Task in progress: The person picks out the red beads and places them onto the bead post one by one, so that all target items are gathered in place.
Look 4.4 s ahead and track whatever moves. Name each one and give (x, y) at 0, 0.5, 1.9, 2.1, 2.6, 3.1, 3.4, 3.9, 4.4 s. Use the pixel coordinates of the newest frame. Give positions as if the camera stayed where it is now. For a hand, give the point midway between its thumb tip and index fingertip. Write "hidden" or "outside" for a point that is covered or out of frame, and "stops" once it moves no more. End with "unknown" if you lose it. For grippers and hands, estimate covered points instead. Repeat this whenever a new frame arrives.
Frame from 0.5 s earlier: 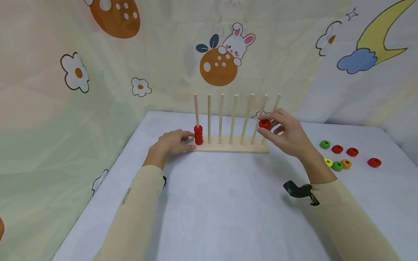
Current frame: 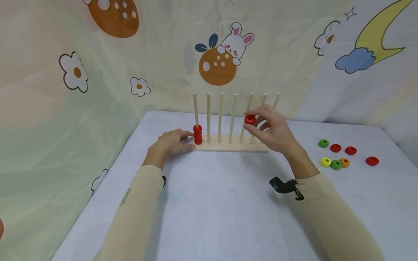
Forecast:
red wooden bead: (250, 120) (242, 112) (211, 110) (209, 107) (202, 98) (200, 91) (198, 92) (197, 124) (197, 124)
right hand: (247, 122) (238, 114) (209, 111) (207, 108) (200, 99) (198, 92) (195, 92) (195, 95) (207, 110)

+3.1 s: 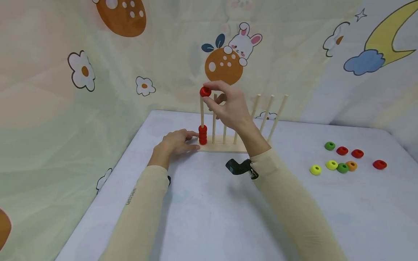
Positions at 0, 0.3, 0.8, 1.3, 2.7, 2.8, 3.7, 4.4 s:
red wooden bead: (206, 91) (203, 93) (202, 125) stops
right hand: (205, 92) (202, 92) (202, 96) (214, 111) (278, 143) (283, 143) (315, 140) (333, 142)

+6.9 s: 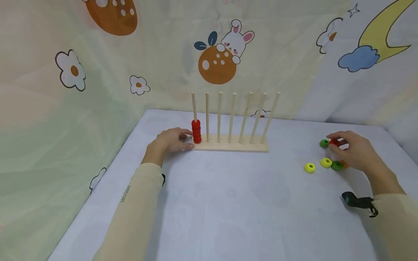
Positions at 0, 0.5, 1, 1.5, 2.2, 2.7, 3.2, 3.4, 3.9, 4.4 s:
red wooden bead: (334, 144) (324, 134) (309, 132) (294, 133) (277, 133) (275, 130) (274, 129) (272, 126) (262, 120) (250, 116)
right hand: (331, 144) (319, 135) (306, 135) (293, 136) (274, 137) (272, 134) (270, 132) (269, 130) (260, 123) (248, 121)

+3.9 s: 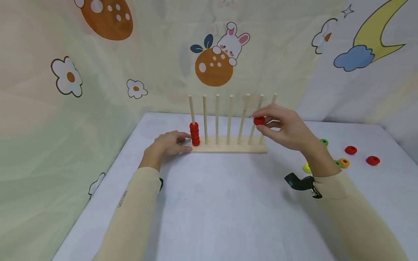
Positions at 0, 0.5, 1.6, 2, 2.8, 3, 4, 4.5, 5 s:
red wooden bead: (259, 121) (248, 118) (225, 114) (213, 109) (203, 102) (199, 101) (191, 93) (193, 121) (193, 121)
right hand: (258, 125) (245, 123) (221, 117) (208, 113) (198, 105) (195, 102) (188, 95) (191, 103) (205, 128)

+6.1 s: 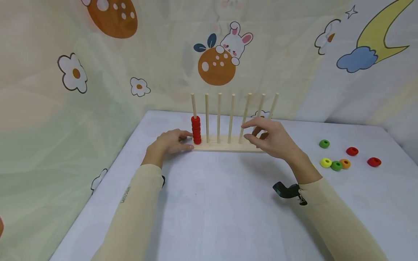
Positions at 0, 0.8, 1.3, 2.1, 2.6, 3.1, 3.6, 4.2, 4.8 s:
right hand: (246, 135) (275, 134) (296, 131) (323, 133) (339, 133) (346, 138) (353, 145) (353, 154) (353, 148)

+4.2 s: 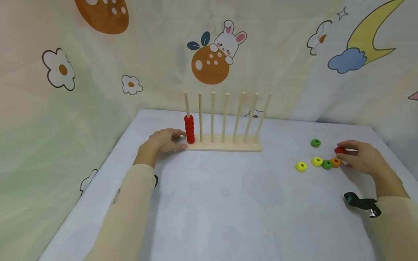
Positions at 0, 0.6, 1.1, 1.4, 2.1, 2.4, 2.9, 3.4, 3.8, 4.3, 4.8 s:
red wooden bead: (340, 151) (342, 149) (337, 139) (328, 136) (302, 130) (295, 127) (284, 129) (269, 127) (260, 123) (249, 121) (241, 117)
right hand: (343, 153) (343, 147) (333, 137) (326, 136) (298, 130) (290, 127) (279, 129) (264, 127) (254, 124) (245, 121) (237, 119)

